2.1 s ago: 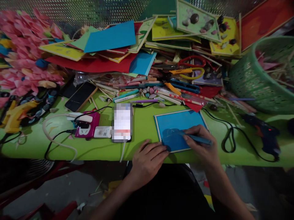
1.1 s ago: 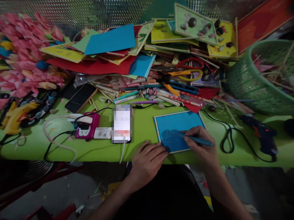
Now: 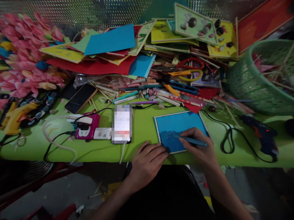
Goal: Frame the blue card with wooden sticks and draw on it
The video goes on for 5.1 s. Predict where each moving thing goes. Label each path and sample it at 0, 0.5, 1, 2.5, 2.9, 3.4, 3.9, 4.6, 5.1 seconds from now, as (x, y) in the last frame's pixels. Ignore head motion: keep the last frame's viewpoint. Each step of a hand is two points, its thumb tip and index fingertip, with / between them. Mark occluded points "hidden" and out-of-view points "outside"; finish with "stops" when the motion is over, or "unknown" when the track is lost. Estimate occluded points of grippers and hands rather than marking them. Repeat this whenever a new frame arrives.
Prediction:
blue pen: (192, 141) (196, 139) (194, 141) (202, 138) (201, 134) (190, 135) (188, 135) (187, 135) (185, 136)
right hand: (180, 138)/(182, 138) (184, 135)/(187, 136) (182, 138)/(185, 138) (189, 135)/(192, 133) (188, 133)/(189, 130) (178, 134)/(182, 133) (176, 134)/(181, 134) (175, 134)/(180, 134) (173, 136)/(177, 135)

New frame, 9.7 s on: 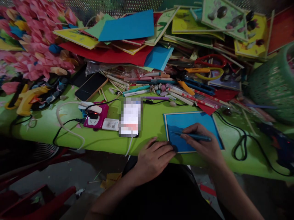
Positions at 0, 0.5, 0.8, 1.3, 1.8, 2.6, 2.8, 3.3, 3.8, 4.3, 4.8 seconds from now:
blue pen: (193, 136) (193, 137) (196, 138) (196, 137) (196, 137) (218, 140) (211, 147) (204, 147) (204, 147) (211, 147) (209, 147)
right hand: (181, 134)/(185, 133) (181, 135)/(185, 135) (182, 136)/(187, 137) (183, 135)/(187, 135) (183, 135)/(188, 135) (207, 136)/(207, 133) (195, 145)/(198, 143) (190, 143)/(194, 144) (190, 143)/(195, 144) (197, 141)/(200, 142) (194, 143)/(198, 143)

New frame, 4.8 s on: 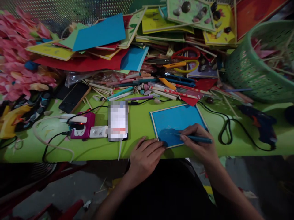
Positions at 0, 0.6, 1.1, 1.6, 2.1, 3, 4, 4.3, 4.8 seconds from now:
blue pen: (194, 137) (192, 138) (194, 137) (196, 137) (195, 137) (197, 136) (236, 135) (229, 136) (226, 136)
left hand: (160, 150)/(166, 148) (160, 150)/(166, 148) (160, 149)/(166, 148) (161, 150)/(166, 148) (161, 150)/(166, 148) (160, 150)/(167, 147) (160, 149)/(166, 148) (184, 166)/(188, 157) (196, 166)/(194, 151)
right hand: (180, 136)/(184, 136) (179, 135)/(182, 136) (181, 134)/(185, 135) (182, 134)/(186, 134) (181, 134)/(186, 135) (184, 132)/(187, 134) (223, 129)/(227, 126) (219, 132)/(219, 128) unknown

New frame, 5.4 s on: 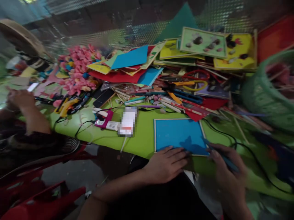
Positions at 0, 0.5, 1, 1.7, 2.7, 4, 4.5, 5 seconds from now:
blue pen: (221, 156) (223, 154) (211, 146) (211, 147) (211, 150) (223, 151) (219, 148) (219, 146)
left hand: (184, 172)/(189, 161) (184, 170)/(192, 161) (183, 167)/(192, 160) stops
right hand: (211, 151)/(211, 147) (212, 147)/(215, 146) (198, 139)/(202, 143) (199, 140)/(202, 143) (200, 144)/(203, 148) (212, 142)/(215, 148) (207, 139)/(209, 143) (208, 138)/(210, 143)

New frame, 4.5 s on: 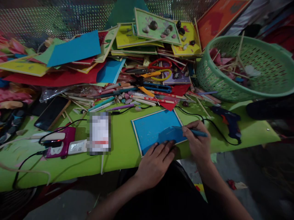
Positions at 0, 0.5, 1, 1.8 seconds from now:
blue pen: (194, 132) (193, 130) (197, 131) (186, 134)
right hand: (183, 126)/(185, 130) (184, 125)/(186, 129) (188, 126)/(190, 125) (177, 132)/(180, 133)

